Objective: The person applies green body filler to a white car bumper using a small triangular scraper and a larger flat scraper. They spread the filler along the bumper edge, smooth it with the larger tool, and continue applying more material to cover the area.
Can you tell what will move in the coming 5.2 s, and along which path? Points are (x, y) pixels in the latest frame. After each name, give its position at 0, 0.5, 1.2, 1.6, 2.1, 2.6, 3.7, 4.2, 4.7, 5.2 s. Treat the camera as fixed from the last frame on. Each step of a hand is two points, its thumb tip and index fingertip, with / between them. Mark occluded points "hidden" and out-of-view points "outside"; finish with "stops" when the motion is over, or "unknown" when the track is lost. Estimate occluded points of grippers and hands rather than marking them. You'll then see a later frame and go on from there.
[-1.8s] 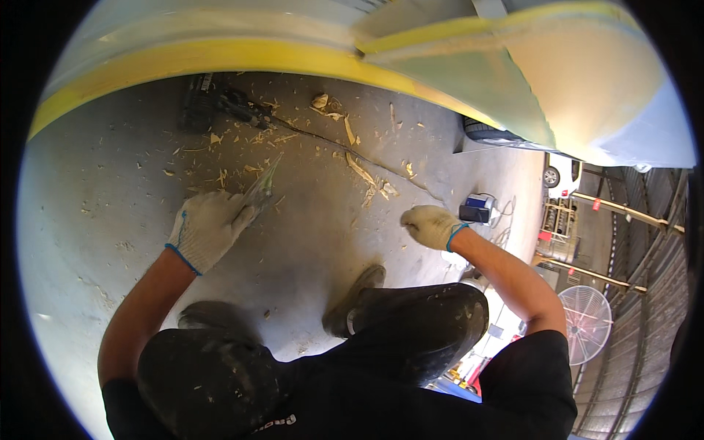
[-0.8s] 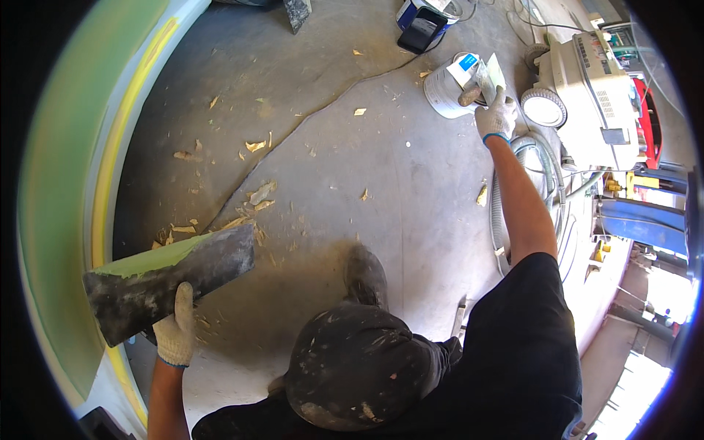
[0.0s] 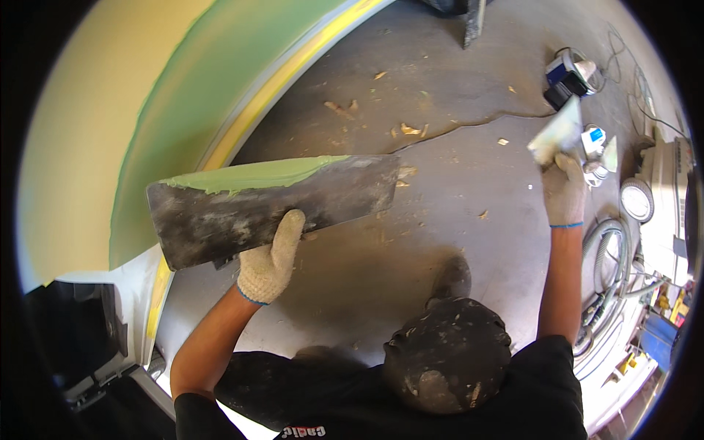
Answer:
long dark flat scraper: (275, 203) (267, 211) (316, 220) (307, 218) (264, 251) (252, 246) (252, 237) stops
small rectangular scraper: (559, 132) (354, 174) (406, 123) (386, 221) (416, 189) (575, 184) (473, 178) (387, 129) (434, 61) (398, 21)
triangular putty knife with handle: (607, 157) (607, 157) (607, 157) (607, 157) (607, 157) (607, 157) (357, 117) (360, 150) (331, 161) (345, 157)
left hand: (295, 213)/(301, 203) (307, 220)/(309, 204) (330, 249)/(326, 228) (332, 244)/(327, 233) (265, 260)/(261, 268) (233, 252)/(230, 253) (378, 191)/(376, 170) (377, 198)/(372, 196) (369, 189)/(360, 198) (386, 184)/(374, 190)
right hand: (564, 154)/(558, 139) (371, 171)/(365, 171) (413, 140)/(392, 119) (393, 217)/(382, 210) (422, 188)/(404, 174) (582, 195)/(577, 181) (487, 191)/(476, 169) (448, 169)/(419, 137) (452, 66)/(447, 54) (413, 26)/(404, 16)

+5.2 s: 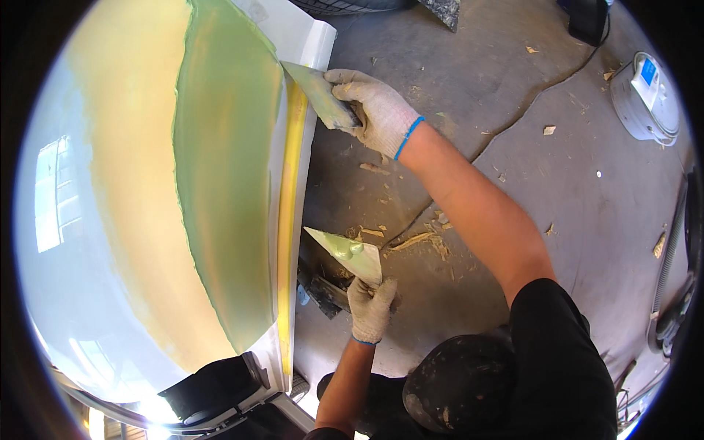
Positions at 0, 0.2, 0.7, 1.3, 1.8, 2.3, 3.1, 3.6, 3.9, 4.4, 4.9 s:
small rectangular scraper: (320, 96) (313, 91) (290, 54) (309, 109) (346, 207) (349, 246) (407, 272) (420, 176) (421, 245) (350, 125) (314, 94)
triangular putty knife with handle: (354, 256) (354, 257) (359, 258) (363, 255) (364, 186) (387, 205) (413, 186) (452, 194) (408, 167) (372, 249) (330, 306)
left hand: (391, 277)/(387, 279) (392, 277)/(387, 280) (397, 280)/(391, 284) (397, 283)/(395, 286) (389, 240)/(388, 238) (388, 273)/(384, 272) (399, 297)/(401, 281) (414, 303)/(414, 293) (405, 291)/(410, 284) (376, 320)/(374, 319) (359, 340)/(360, 344)
right hand: (336, 89)/(325, 80) (327, 86)/(313, 77) (304, 51)/(286, 41) outside (411, 202)/(373, 198) (393, 262)/(377, 248) (386, 249)/(373, 226) (413, 182)/(386, 185) (410, 227)/(376, 216) (367, 126)/(352, 110) (325, 88)/(319, 70)

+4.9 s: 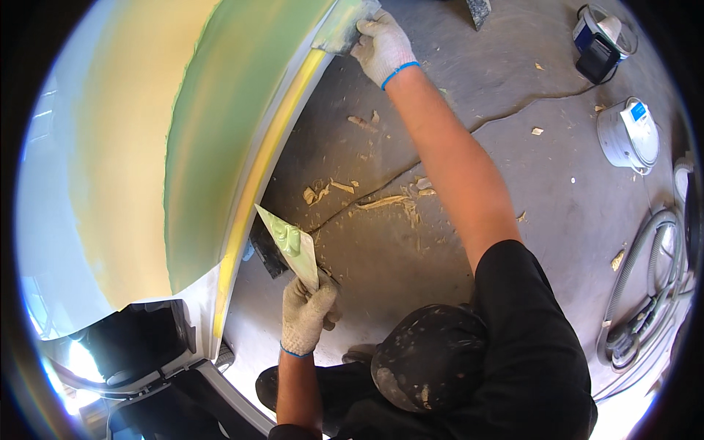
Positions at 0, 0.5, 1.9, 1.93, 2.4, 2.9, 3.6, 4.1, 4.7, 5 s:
small rectangular scraper: (343, 26) (322, 52) (246, 221) (245, 223) (238, 250) (216, 322) (257, 209) (258, 209) (247, 222) (244, 229)
triangular putty knife with handle: (294, 246) (285, 266) (210, 343) (210, 344) (218, 347) (241, 321) (238, 332) stops
left hand: (332, 282)/(328, 292) (324, 299)/(320, 308) (232, 355)/(231, 357) (233, 356)/(232, 358) (239, 357)/(239, 360) (255, 343)/(258, 337) (257, 345)/(260, 345) (258, 348)/(262, 349) stops
right hand: (356, 24)/(357, 7) (336, 51)/(335, 38) (254, 228)/(253, 212) (253, 231)/(251, 215) (247, 258)/(240, 241) (227, 332)/(216, 320) (266, 219)/(262, 201) (263, 215)/(259, 198) (255, 225)/(250, 211) (252, 231)/(247, 220)

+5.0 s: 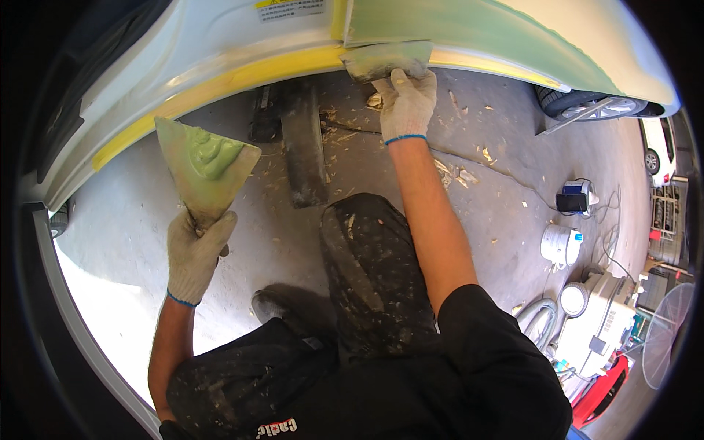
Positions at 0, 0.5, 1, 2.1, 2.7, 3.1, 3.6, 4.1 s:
small rectangular scraper: (386, 60) (384, 59) (356, 60) (359, 70) (532, 156) (567, 159) (577, 153) (629, 134)
triangular putty knife with handle: (207, 167) (212, 164) (204, 165) (277, 139) (450, 136) (523, 141) (593, 94) (572, 127)
left hand: (231, 215)/(225, 223) (236, 215)/(230, 223) (230, 217)/(223, 224) (282, 192)/(275, 186) (449, 192)/(441, 185) (526, 176)/(520, 168) (588, 133)/(589, 134) (570, 180)/(566, 185)
right hand: (396, 72)/(411, 61) (393, 72)/(406, 63) (368, 73)/(381, 61) (392, 113)/(384, 83) (548, 158)/(541, 136) (573, 162)/(567, 143) (583, 155)/(577, 144) (634, 143)/(633, 135)

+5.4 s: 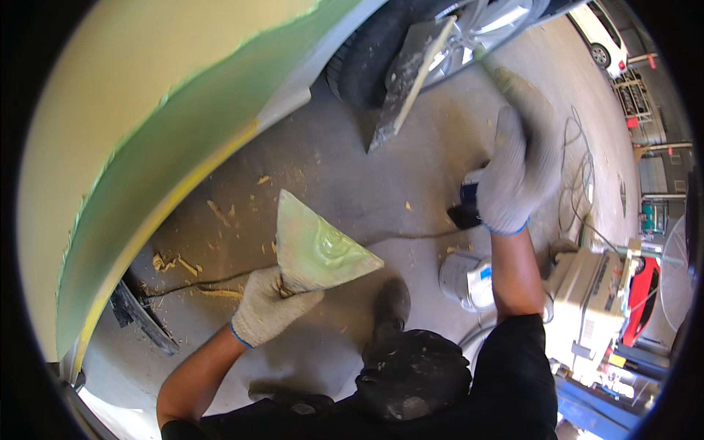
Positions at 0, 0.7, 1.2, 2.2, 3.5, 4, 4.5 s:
small rectangular scraper: (508, 86) (415, 9) (393, 170) outside (412, 145) outside outside
triangular putty knife with handle: (316, 250) (326, 249) (299, 199) (312, 224) (299, 201) (314, 210) (317, 211)
left hand: (317, 297)/(317, 286) (336, 290)/(333, 281) (338, 260)/(328, 264) (344, 276)/(330, 285) (337, 244)/(328, 233) (344, 251)/(337, 255) (345, 257)/(338, 253)
right hand: (495, 123)/(494, 91) (390, 69)/(375, 56) (396, 227)/(371, 224) (414, 25)/(374, 28) (439, 154)/(404, 134) (396, 66)/(363, 63) (384, 55)/(352, 50)

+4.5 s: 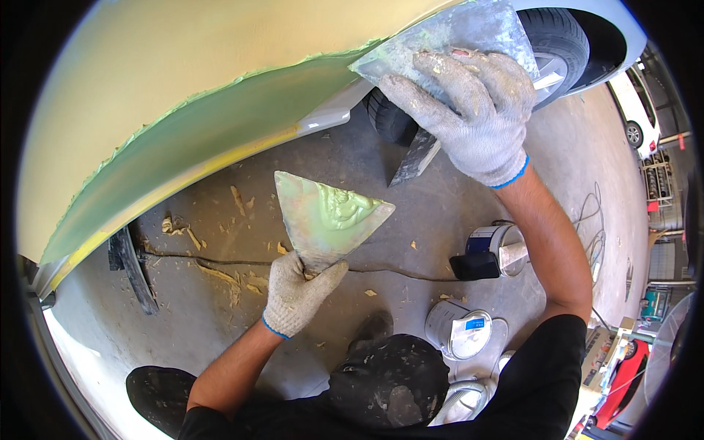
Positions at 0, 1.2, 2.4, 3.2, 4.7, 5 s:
small rectangular scraper: (445, 49) (393, 182) (349, 335) (492, 88) (278, 121) (172, 165)
triangular putty knife with handle: (328, 219) (327, 211) (284, 301) (286, 284) (296, 308) (292, 314)
left hand: (341, 266)/(336, 262) (334, 259)/(333, 248) (285, 354)/(283, 345) (270, 328)/(261, 323) (270, 341)/(264, 326) (268, 343)/(264, 328)
right hand: (414, 96)/(388, 87) (428, 202)/(402, 172) (365, 338)/(363, 274) (541, 68)/(544, 61) (294, 111)/(317, 81) (171, 159)/(186, 125)

